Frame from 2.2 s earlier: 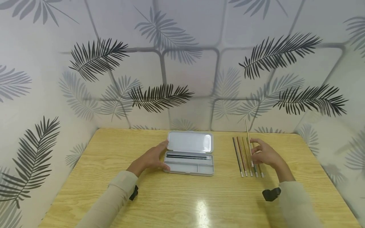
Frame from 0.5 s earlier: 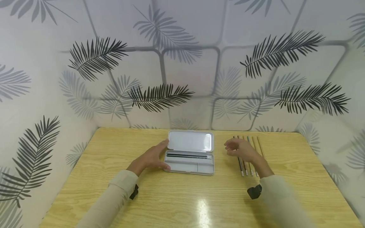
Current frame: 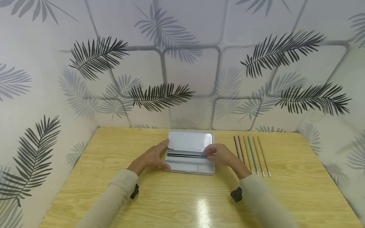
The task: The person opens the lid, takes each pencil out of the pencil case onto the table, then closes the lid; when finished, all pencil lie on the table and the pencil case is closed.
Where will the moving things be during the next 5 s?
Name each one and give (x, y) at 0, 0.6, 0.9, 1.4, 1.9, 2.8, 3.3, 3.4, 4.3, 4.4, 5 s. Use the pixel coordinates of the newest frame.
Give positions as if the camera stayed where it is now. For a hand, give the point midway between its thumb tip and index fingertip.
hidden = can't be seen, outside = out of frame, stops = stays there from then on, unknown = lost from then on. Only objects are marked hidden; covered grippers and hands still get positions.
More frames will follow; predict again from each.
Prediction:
black pencil: (187, 156) (186, 161) (187, 160) (187, 161) (194, 148) (248, 143) (268, 151) (270, 154) (269, 158) stops
right hand: (205, 152) (201, 157) (201, 157) (200, 157) (206, 150) (245, 144) (262, 153) (264, 154) (258, 148) (251, 145) (212, 151)

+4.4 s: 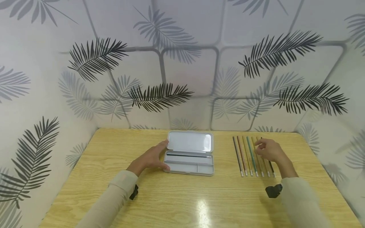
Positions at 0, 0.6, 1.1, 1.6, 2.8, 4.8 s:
gray striped pencil: (187, 156) (187, 156) (186, 161) (185, 161) (221, 139) hidden
right hand: (249, 145) (211, 151) (199, 158) (199, 158) (221, 141) unknown

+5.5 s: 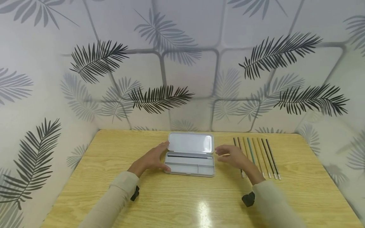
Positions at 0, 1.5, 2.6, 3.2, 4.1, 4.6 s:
dark purple pencil: (188, 157) (187, 158) (246, 135) (275, 151) (278, 158) (278, 158)
right hand: (215, 151) (200, 155) (243, 140) (271, 154) (268, 149) (220, 133)

